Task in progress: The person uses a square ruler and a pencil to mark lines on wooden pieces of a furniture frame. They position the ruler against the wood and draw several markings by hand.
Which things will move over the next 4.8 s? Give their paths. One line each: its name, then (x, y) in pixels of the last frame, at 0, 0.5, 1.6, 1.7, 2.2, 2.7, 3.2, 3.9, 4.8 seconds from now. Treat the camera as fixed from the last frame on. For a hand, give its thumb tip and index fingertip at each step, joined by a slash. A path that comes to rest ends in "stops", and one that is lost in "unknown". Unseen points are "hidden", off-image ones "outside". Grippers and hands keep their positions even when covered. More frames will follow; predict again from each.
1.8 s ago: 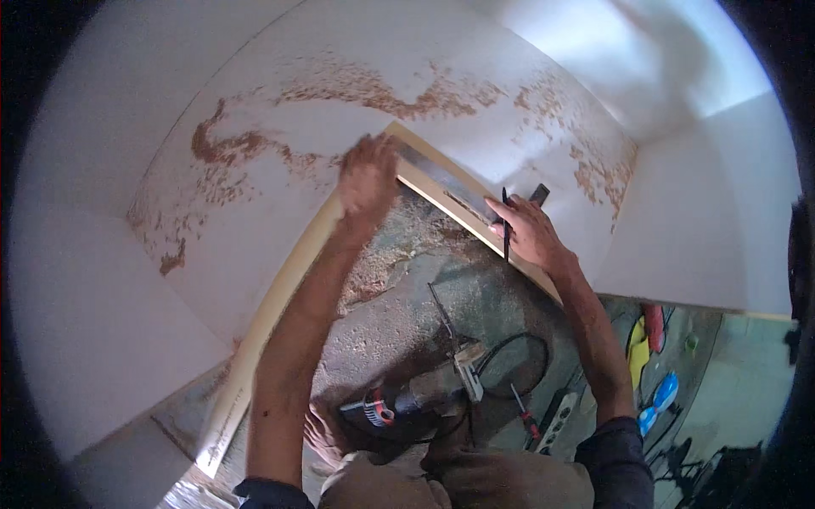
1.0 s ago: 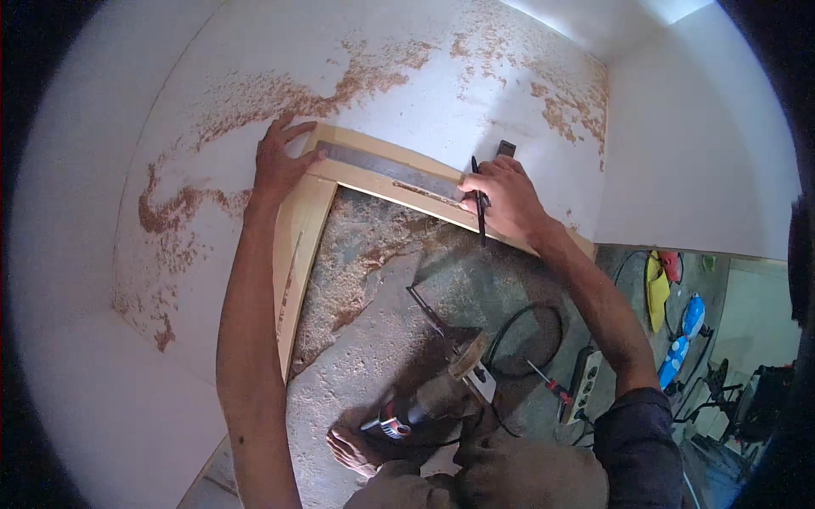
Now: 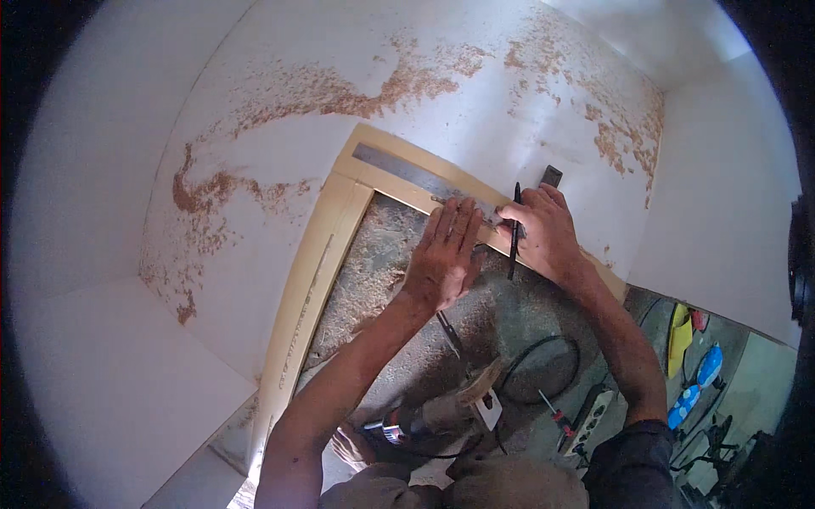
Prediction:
metal try square with dark handle: (439, 187) (440, 186) (442, 183) (439, 183) (454, 183) (460, 176) (464, 177) (465, 177) (459, 173)
black marking pen: (514, 230) (515, 228) (520, 225) (518, 224) (526, 189) (418, 165) (411, 161) (408, 159) (458, 178)
right hand: (502, 228)/(506, 216) (502, 227)/(506, 215) (506, 224)/(510, 212) (504, 225)/(508, 211) (485, 185)/(487, 170) (391, 165)/(391, 153) (389, 164)/(386, 152) (384, 164)/(384, 151) (436, 181)/(433, 172)

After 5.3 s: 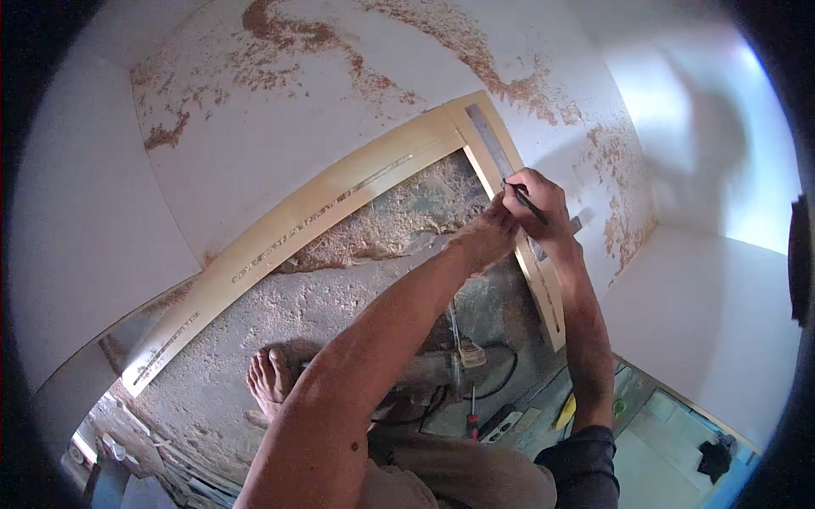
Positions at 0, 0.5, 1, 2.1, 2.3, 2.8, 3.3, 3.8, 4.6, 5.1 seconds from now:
metal try square with dark handle: (509, 178) (512, 186) (511, 179) (513, 184) (509, 183) (504, 186) (499, 193) (498, 201) (488, 199) (489, 205)
black marking pen: (526, 202) (500, 135) (526, 193) (542, 255) (545, 254) (545, 255) (539, 261) (527, 268) (519, 278) (522, 280)
left hand: (485, 249)/(508, 220) (499, 243)/(519, 212) (496, 246)/(514, 215) (468, 201)/(495, 174) (450, 108)/(454, 91) (457, 108)/(451, 95) (448, 110)/(447, 99) (444, 146)/(450, 127) (445, 159)/(453, 147) (444, 159)/(458, 145)
right hand: (509, 190)/(512, 178) (481, 131)/(486, 121) (508, 183)/(511, 175) (531, 239)/(540, 233) (528, 241)/(539, 234) (528, 242)/(539, 236) (522, 246)/(533, 243) (518, 254)/(525, 250) (509, 264)/(518, 259) (507, 268)/(519, 260)

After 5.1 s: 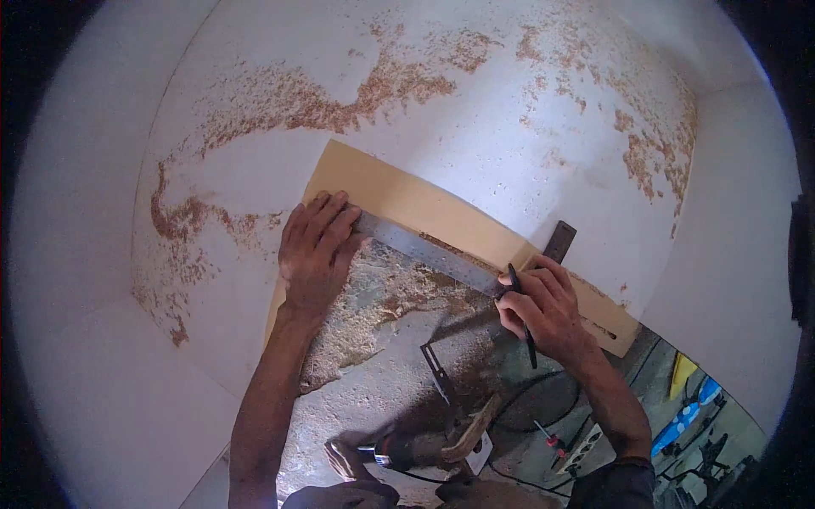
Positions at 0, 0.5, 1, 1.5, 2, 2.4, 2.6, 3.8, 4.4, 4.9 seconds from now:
black marking pen: (523, 316) (519, 320) (517, 320) (517, 322) (519, 320) (520, 321) (520, 322) (518, 320) (527, 263) (400, 176)
left hand: (357, 237)/(354, 217) (353, 241)/(350, 215) (355, 240)/(350, 214) (351, 238)/(348, 214) (363, 240)/(355, 218) (359, 242)/(353, 219) (364, 240)/(356, 220) (377, 245)/(354, 214) (432, 251)/(356, 209) (438, 247)/(364, 202)
right hand: (503, 305)/(507, 297) (504, 308)/(505, 296) (502, 310)/(504, 301) (501, 311)/(503, 300) (504, 309)/(505, 300) (508, 310)/(507, 302) (508, 311)/(508, 301) (505, 309)/(508, 302) (462, 239)/(449, 227) (365, 191)/(370, 190)

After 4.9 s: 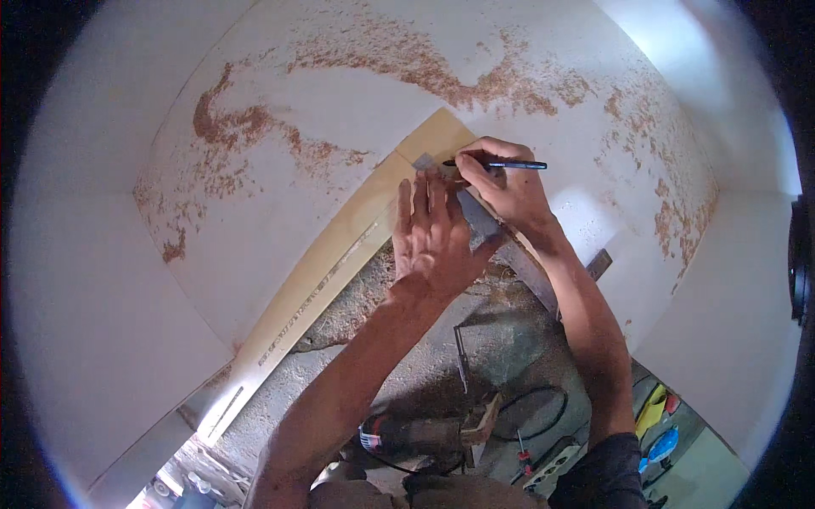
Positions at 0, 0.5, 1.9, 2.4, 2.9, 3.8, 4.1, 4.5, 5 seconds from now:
metal try square with dark handle: (493, 232) (502, 241) (499, 237) (496, 239) (515, 256) (498, 241) stops
black marking pen: (497, 164) (517, 195) (538, 219) (556, 279) (569, 298) (567, 306) stops
left hand: (502, 238)/(451, 174) (500, 240)/(449, 178) (500, 237)/(441, 177) (491, 238)/(439, 175) (468, 222)/(440, 170) (478, 238)/(445, 174) stops
right hand: (462, 165)/(462, 166) (483, 193)/(484, 190) (501, 216)/(499, 211) (526, 264)/(533, 241) (537, 315)/(551, 284) (542, 311)/(556, 287) stops

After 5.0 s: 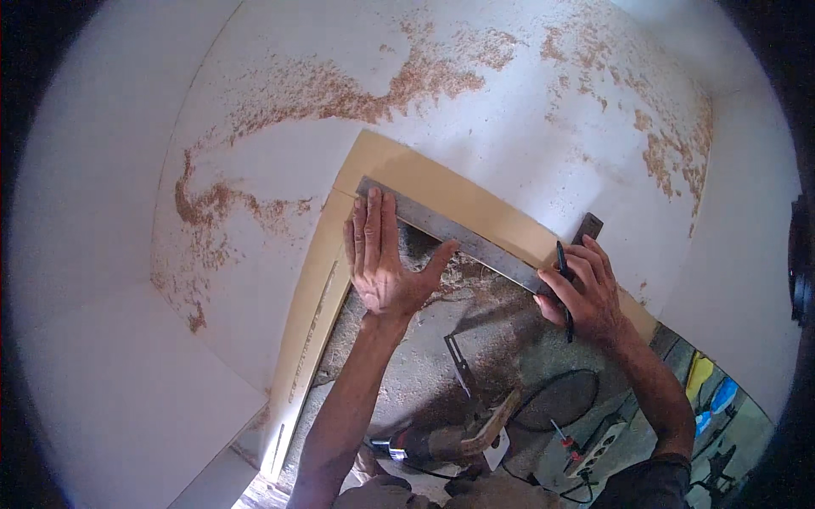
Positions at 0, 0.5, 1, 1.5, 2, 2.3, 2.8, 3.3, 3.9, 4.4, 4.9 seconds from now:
black marking pen: (564, 290) (565, 291) (567, 291) (568, 290) (568, 290) (569, 289) (451, 183) (426, 167) (513, 228) (376, 141) (538, 237)
right hand: (541, 298)/(545, 272) (543, 297)/(545, 272) (544, 298)/(546, 273) (543, 298)/(547, 273) (543, 298)/(547, 274) (545, 297)/(548, 270) (419, 187)/(417, 175) (396, 175)/(398, 169) (475, 228)/(477, 222) (373, 167)/(396, 167) (507, 242)/(502, 229)

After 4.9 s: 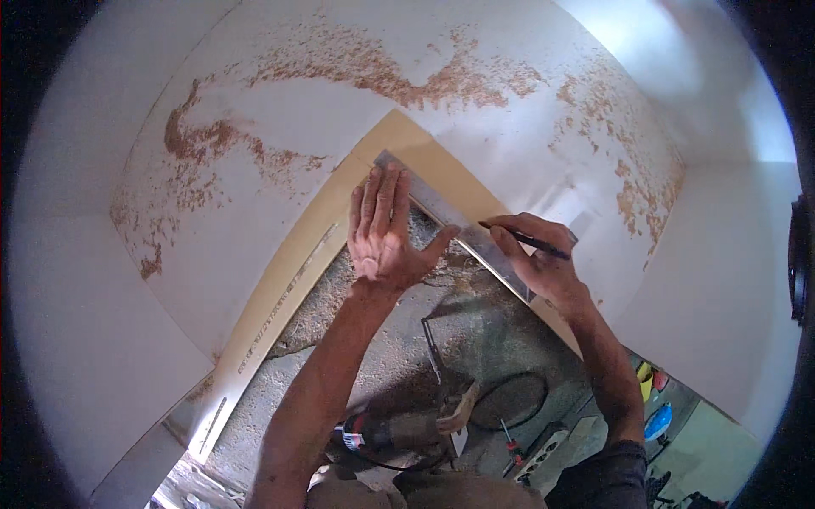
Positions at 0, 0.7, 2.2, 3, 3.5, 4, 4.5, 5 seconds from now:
metal try square with dark handle: (466, 230) (533, 221) (444, 227) (447, 234) (445, 235) stops
black marking pen: (525, 239) (570, 295) (495, 265) (515, 295) stops
left hand: (447, 227)/(405, 173) (302, 358)/(288, 338) (282, 348)/(278, 331) (390, 250)/(407, 205) (383, 248)/(402, 208) (376, 246)/(397, 210) stops
right hand: (496, 239)/(494, 227) (545, 293)/(560, 276) (481, 273)/(487, 246) (504, 302)/(503, 265) stops

